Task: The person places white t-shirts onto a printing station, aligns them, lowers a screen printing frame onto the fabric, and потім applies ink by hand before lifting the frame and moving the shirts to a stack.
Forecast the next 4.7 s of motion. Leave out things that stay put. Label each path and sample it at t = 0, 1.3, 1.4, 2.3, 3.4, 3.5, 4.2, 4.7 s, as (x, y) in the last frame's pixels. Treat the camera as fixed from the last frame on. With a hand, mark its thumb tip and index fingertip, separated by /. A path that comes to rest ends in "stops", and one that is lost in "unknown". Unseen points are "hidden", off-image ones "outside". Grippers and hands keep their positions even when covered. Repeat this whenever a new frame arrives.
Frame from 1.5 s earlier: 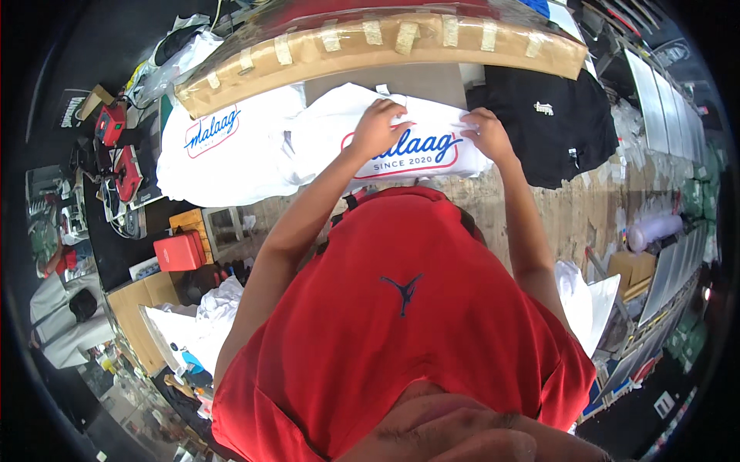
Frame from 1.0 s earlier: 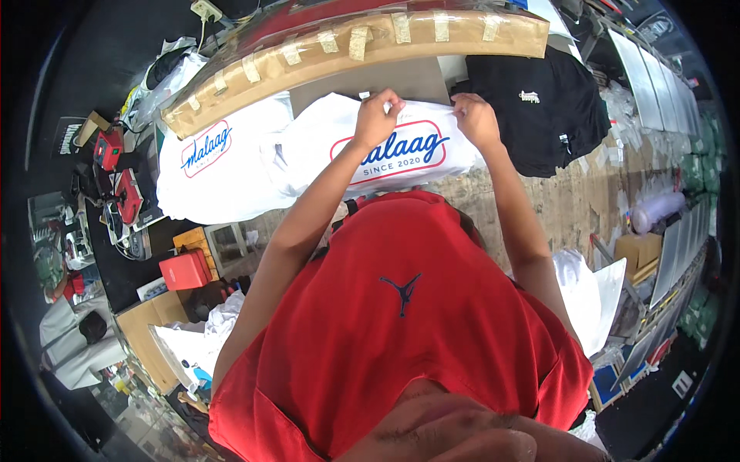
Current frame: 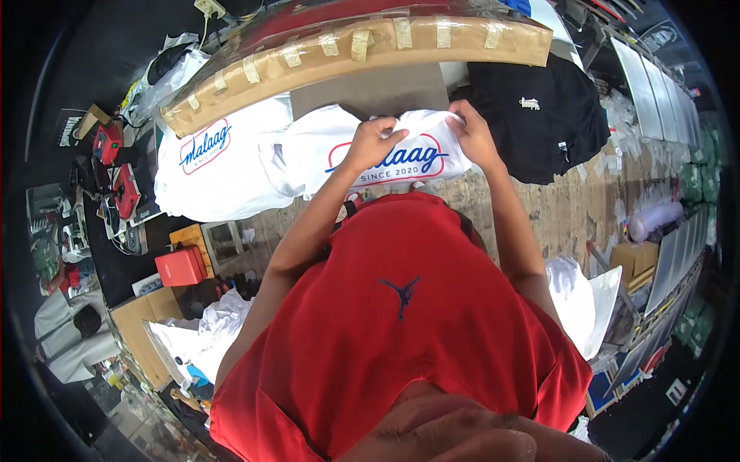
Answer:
white t-shirt with Malaag logo: (399, 156) (386, 176) (386, 175) (383, 161) (410, 177) (409, 176) (381, 152) (374, 154)
left hand: (405, 133)/(395, 133) (364, 178)/(400, 159) (366, 181)/(400, 157) (321, 174)/(311, 164) (335, 237)/(337, 233) (335, 236)/(337, 233) (298, 141)/(293, 137) (288, 157)/(283, 154)
right hand: (448, 121)/(453, 114) (431, 163)/(427, 153) (430, 162)/(426, 153) (455, 119)/(461, 119) (484, 145)/(485, 143) (483, 144)/(484, 143) (457, 98)/(461, 94) (455, 104)/(458, 95)

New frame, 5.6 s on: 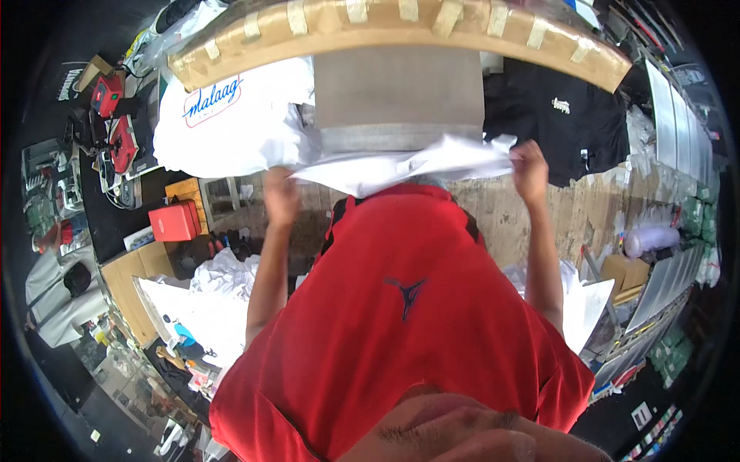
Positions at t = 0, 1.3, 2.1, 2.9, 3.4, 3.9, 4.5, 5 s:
white t-shirt with Malaag logo: (399, 169) (400, 147) (398, 141) (397, 122) (397, 115) (401, 109) (398, 123) (398, 112)
left hand: (292, 179)/(290, 174) (288, 145)/(284, 142) (262, 143)/(261, 139) (246, 109)/(245, 106) (256, 51)/(250, 41) (286, 36)/(275, 31) (399, 59)/(391, 42) (325, 64)/(313, 54)
right hand: (513, 156)/(514, 153) (514, 139)/(512, 133) (533, 129)/(534, 124) (544, 90)/(546, 85) (526, 41)/(529, 33) (503, 33)/(508, 30) (400, 53)/(402, 47) (460, 61)/(473, 49)

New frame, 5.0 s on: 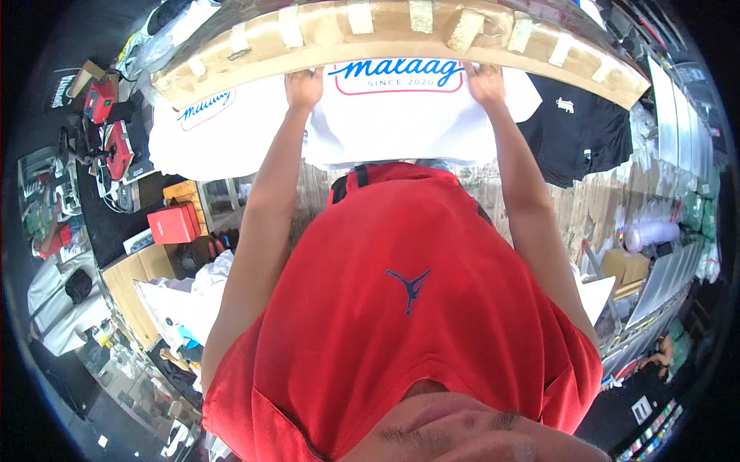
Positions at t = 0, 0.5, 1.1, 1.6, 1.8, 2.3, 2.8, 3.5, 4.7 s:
white t-shirt with Malaag logo: (399, 111) (404, 108) (407, 104) (392, 95) (392, 97) (397, 115) (401, 111) stops
left hand: (324, 61)/(310, 51) (307, 122)/(319, 122) (320, 108)/(308, 101) (383, 95)/(379, 67) (384, 98)/(382, 72) (298, 131)/(308, 127) (305, 135)/(309, 125) (344, 111)/(340, 104) (382, 83)/(371, 60)
right hand: (464, 58)/(478, 46) (496, 113)/(484, 116) (486, 107)/(490, 100) (406, 98)/(416, 70) (395, 105)/(407, 71) (480, 112)/(469, 116) (495, 124)/(487, 119) (480, 112)/(480, 101) (401, 73)/(412, 45)

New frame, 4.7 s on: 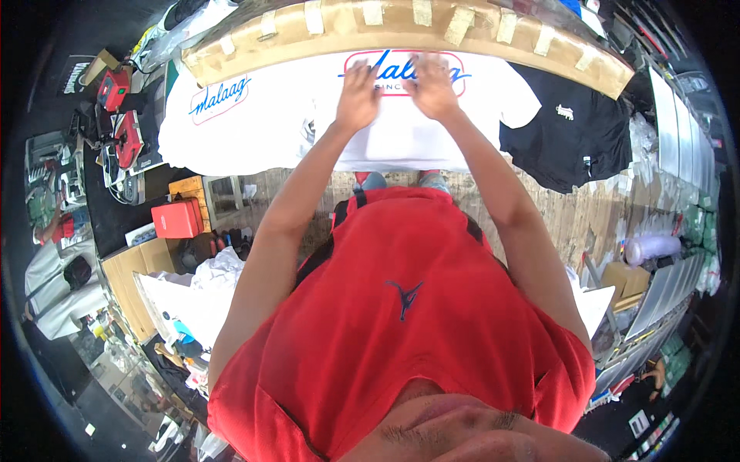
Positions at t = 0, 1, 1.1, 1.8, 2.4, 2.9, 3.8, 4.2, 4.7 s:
white t-shirt with Malaag logo: (405, 112) (409, 109) (412, 108) (462, 100) (516, 95) stops
red heat press lid with wrapped handle: (407, 18) (407, 18) (397, 10) (387, 62) (400, 71) (405, 66) stops
left hand: (386, 88)/(376, 66) (328, 132)/(324, 128) (327, 140)/(332, 147) (229, 113)/(223, 103) (433, 135)/(429, 92) (427, 60)/(424, 33) (435, 62)/(430, 45) (402, 43)/(413, 44) (420, 61)/(419, 35)
right hand: (404, 79)/(414, 53) (615, 57)/(629, 54) (651, 44)/(663, 40) (414, 179)/(469, 135) (405, 131)/(408, 95) (419, 117)/(418, 114) (418, 108)/(417, 122) (415, 105)/(403, 102) (437, 139)/(429, 135)

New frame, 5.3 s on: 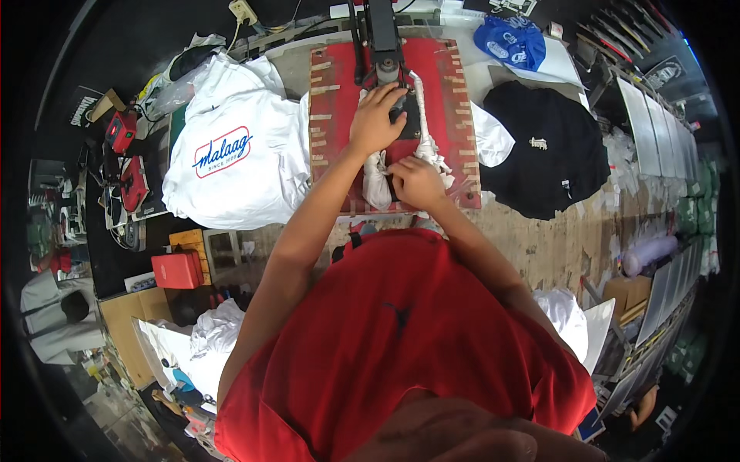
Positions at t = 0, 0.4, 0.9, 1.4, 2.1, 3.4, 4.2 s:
left hand: (404, 114)/(404, 91) (403, 114)/(403, 90) (403, 115)/(403, 91) (403, 115)/(404, 91) (516, 451)/(589, 418) (395, 97)/(396, 92) (394, 106)/(393, 87)

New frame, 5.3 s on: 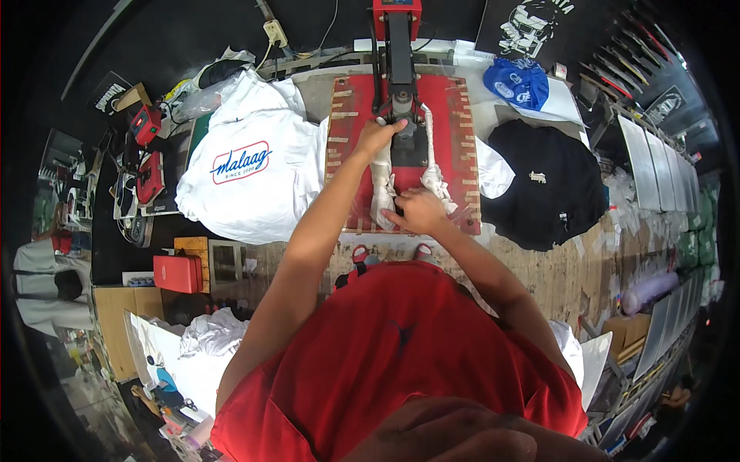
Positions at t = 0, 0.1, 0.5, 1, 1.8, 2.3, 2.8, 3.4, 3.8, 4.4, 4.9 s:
white t-shirt with Malaag logo: (494, 171) (494, 171) (494, 171) (494, 171) (399, 234) (403, 236) (403, 223) (404, 206) (399, 228) (293, 248) (240, 232)
left hand: (404, 121)/(384, 126) (409, 121)/(392, 128) (406, 104)/(385, 108) (275, 190)/(286, 187) (313, 199)/(315, 191) (316, 249)/(317, 247) (317, 185)/(318, 178) (336, 172)/(332, 160) (305, 220)/(306, 218) (207, 264)/(205, 264) (176, 238)/(174, 237)
right hand: (386, 214)/(404, 208) (386, 216)/(405, 208) (382, 208)/(412, 199) (534, 188)/(526, 187) (489, 203)/(483, 197) (488, 242)/(483, 239) (475, 176)/(481, 169) (485, 165)/(487, 156) (500, 229)/(497, 227) (397, 225)/(390, 219) (312, 187)/(318, 184)

